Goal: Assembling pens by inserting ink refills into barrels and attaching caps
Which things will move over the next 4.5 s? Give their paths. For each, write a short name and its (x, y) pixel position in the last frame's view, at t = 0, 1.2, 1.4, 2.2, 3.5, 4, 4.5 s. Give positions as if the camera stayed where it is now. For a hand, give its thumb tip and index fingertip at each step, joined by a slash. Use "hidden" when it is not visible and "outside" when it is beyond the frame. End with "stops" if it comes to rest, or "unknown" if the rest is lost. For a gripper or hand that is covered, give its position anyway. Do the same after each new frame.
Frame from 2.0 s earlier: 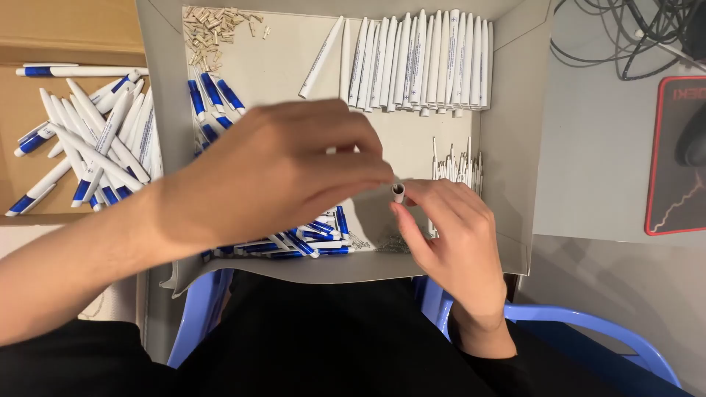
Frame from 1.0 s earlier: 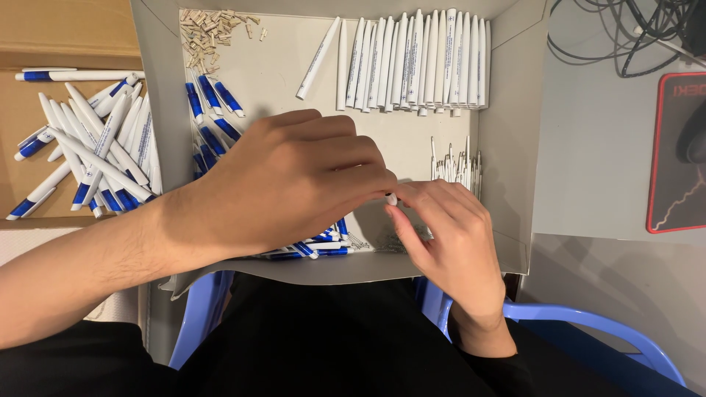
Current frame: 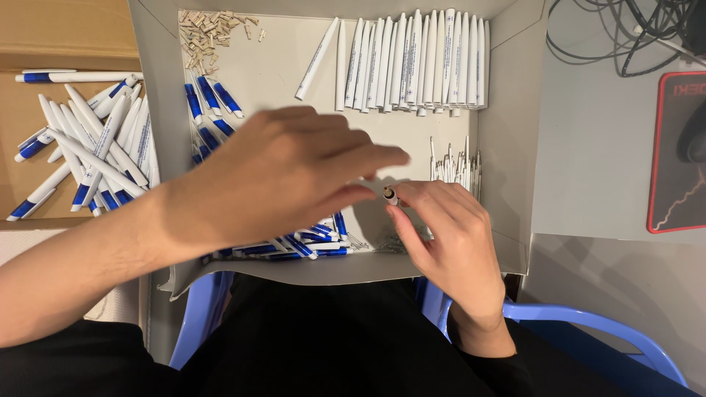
white pen barrel: (390, 196) (394, 192) (390, 196) (378, 207) (393, 217) (387, 218) (384, 222)
blue and white pen cap: hidden (329, 144) (327, 179) (340, 195) (327, 204) (316, 210) (317, 215)
small beige plastic insert: (388, 192) (392, 185) (384, 188) (361, 200) hidden hidden hidden
left hand: (375, 194)/(393, 163) (326, 152)/(332, 132) (306, 182)/(309, 163) (318, 195)/(313, 186) (308, 212)/(316, 190) (304, 226)/(314, 202) (302, 229)/(311, 201)
right hand: (393, 203)/(397, 200) (396, 204)/(399, 201) (394, 205)/(395, 199) (386, 214)/(381, 201) (408, 227)/(399, 206) (415, 220)/(400, 210) (422, 220)/(415, 236)

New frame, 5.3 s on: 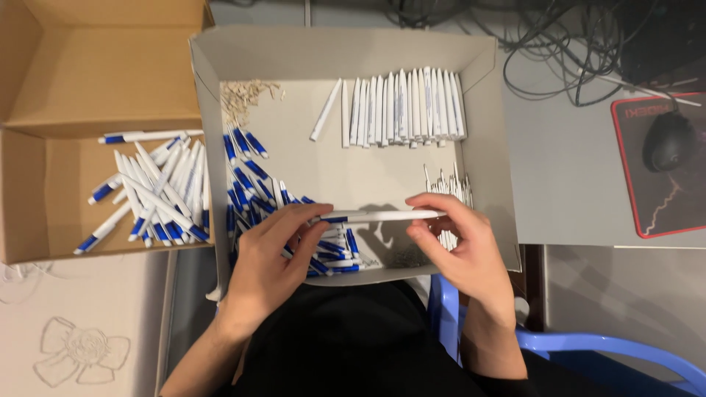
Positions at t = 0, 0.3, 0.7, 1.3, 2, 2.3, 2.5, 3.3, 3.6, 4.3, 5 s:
white pen barrel: (397, 215) (397, 219) (396, 218) (392, 220) (388, 222) (391, 223) (392, 217) (392, 220) (392, 223) (367, 216) (157, 179)
blue and white pen cap: (334, 217) (336, 218) (335, 218) (333, 220) (334, 221) (333, 221) (331, 219) (332, 219) (333, 222) (266, 232) (123, 207)
left hand: (321, 225)/(334, 206) (325, 232)/(333, 209) (324, 231)/(331, 209) (323, 231)/(330, 210) (325, 233)/(332, 212) (325, 232)/(333, 213) (324, 230)/(330, 214) (325, 231)/(332, 212) (327, 234)/(333, 211) (256, 239)/(248, 229) (119, 220)/(113, 213)
right hand: (410, 225)/(410, 202) (415, 224)/(407, 217) (413, 224)/(406, 215) (417, 222)/(408, 222) (418, 222)/(415, 240) (417, 223)/(414, 236) (411, 228)/(404, 212) (420, 227)/(407, 229) (413, 226)/(410, 233) (440, 231)/(410, 213) (407, 227)/(401, 232)

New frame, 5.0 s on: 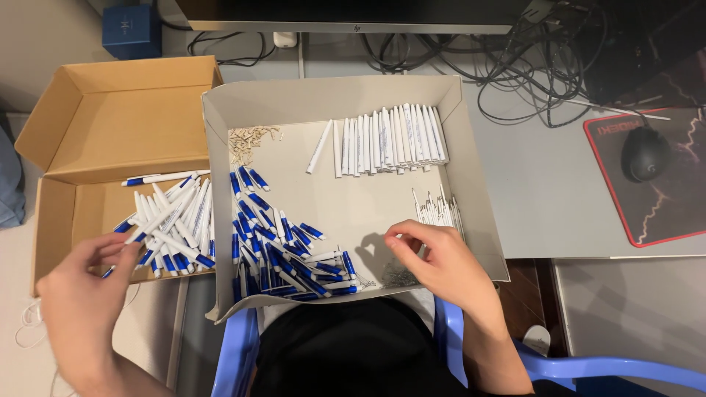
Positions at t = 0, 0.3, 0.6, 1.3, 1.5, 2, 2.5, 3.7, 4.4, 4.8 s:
white pen barrel: (168, 211) (185, 206) (184, 225) stops
blue and white pen cap: (137, 236) (166, 234) hidden hidden hidden hidden hidden hidden hidden hidden
thin white ink refill: hidden hidden hidden hidden hidden hidden (409, 210) (389, 213) stops
left hand: (133, 247)/(129, 242) (166, 248)/(157, 244) (169, 219)/(160, 209) (384, 205)/(405, 197) (390, 204)/(400, 202) (391, 205)/(394, 209) (392, 208)/(393, 204) (369, 273)/(369, 263) (379, 273)/(372, 266) (374, 254)/(364, 256)
right hand: (392, 241)/(388, 247) (389, 241)/(387, 250) (406, 230)/(387, 224) (427, 219)/(445, 197) (424, 217)/(441, 195) (421, 217)/(436, 192) (417, 220)/(426, 194) (407, 231)/(392, 222) stops

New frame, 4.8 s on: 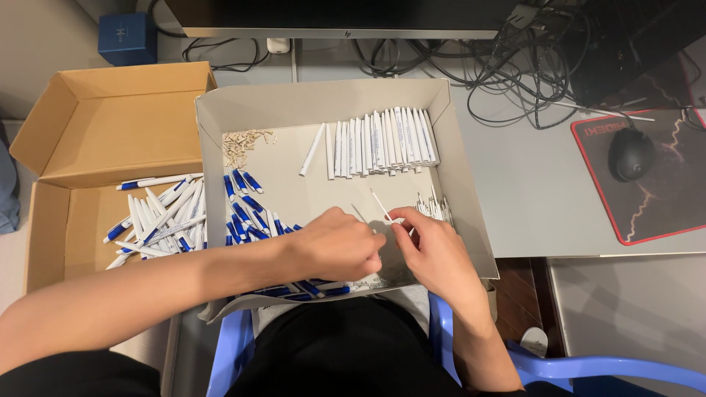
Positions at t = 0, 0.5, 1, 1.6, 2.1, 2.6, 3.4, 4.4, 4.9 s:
white pen barrel: (312, 149) (312, 149) (312, 149) (312, 149) (312, 149) (312, 149) (312, 149) (310, 155) (325, 172)
thin white ink refill: (385, 211) (384, 211) (388, 211) (394, 213) (399, 212) (375, 224) (375, 219) (383, 213) (389, 207)
small metal spring: hidden (373, 252) (384, 223) (380, 228) (366, 207) (357, 205) (359, 204) (375, 199) (378, 192)
left hand: (368, 254)/(359, 256) (365, 244)/(353, 250) (373, 229)/(366, 235) (368, 223)/(372, 233) (361, 213)/(366, 231) (345, 205)/(351, 201) (342, 201)/(349, 199) (289, 165)/(309, 158) (328, 155)/(324, 151)
right hand: (401, 229)/(385, 220) (399, 230)/(387, 224) (398, 235)/(387, 222) (390, 236)/(384, 236) (393, 235)/(391, 233) (387, 247)/(374, 239) (387, 237)/(372, 234) (392, 230)/(374, 227) (402, 225)/(383, 218)

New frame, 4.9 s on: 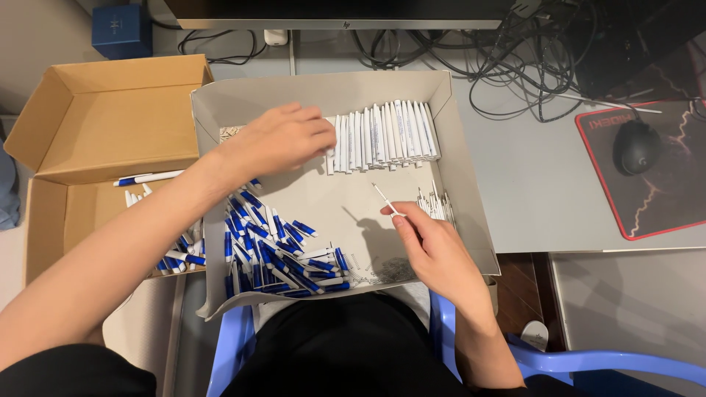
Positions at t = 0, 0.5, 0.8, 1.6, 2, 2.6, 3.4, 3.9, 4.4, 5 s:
white pen barrel: (323, 168) (343, 192) (348, 201) (367, 219) stops
thin white ink refill: (389, 204) (377, 207) (377, 215) hidden hidden hidden hidden hidden hidden hidden
small metal spring: (377, 189) (360, 195) hidden hidden hidden hidden hidden hidden hidden hidden
blue and white pen cap: hidden hidden hidden hidden hidden (311, 231) hidden hidden (291, 141) (303, 218)
left hand: (327, 151)/(323, 146) (343, 196)/(343, 191) (348, 203)/(349, 199) (363, 223)/(368, 218) (367, 227)/(367, 219) (304, 234)/(306, 229) (272, 116)/(268, 121) (269, 127)/(260, 133) (300, 156)/(290, 154) (318, 221)/(332, 214)
right hand: (402, 222)/(383, 215) (395, 224)/(387, 222) (394, 227)/(384, 225) (389, 231)/(380, 198) (382, 235)/(367, 225) (384, 236)/(374, 230) stops

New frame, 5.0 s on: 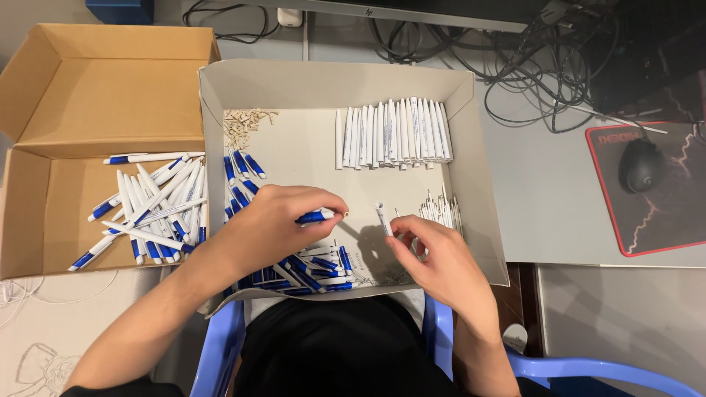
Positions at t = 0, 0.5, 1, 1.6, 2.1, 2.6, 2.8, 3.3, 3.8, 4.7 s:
white pen barrel: (385, 222) (376, 225) (373, 228) stops
blue and white pen cap: (316, 216) (324, 217) hidden hidden (333, 227) (330, 216) (329, 212) (326, 200) (337, 211) (322, 234)
small beige plastic insert: (346, 213) (346, 208) (352, 210) (349, 212) (369, 222) (368, 220) (366, 218) (360, 215) (357, 221) hidden
left hand: (331, 220)/(347, 215) (326, 221)/(342, 208) (323, 224)/(338, 212) (317, 224)/(336, 218) (350, 234)/(374, 218) (325, 186)/(336, 205) (317, 178)/(321, 210) (318, 197)/(326, 192) (336, 208)/(339, 204) (320, 245)/(333, 225)
right hand: (396, 241)/(387, 235) (393, 242)/(380, 235) (390, 244)/(377, 235) (389, 243)/(379, 234) (392, 242)/(379, 233) (392, 241)/(380, 233) (388, 242)/(386, 235) (384, 243)/(382, 233) (381, 244)/(377, 235) (397, 237)/(382, 216)

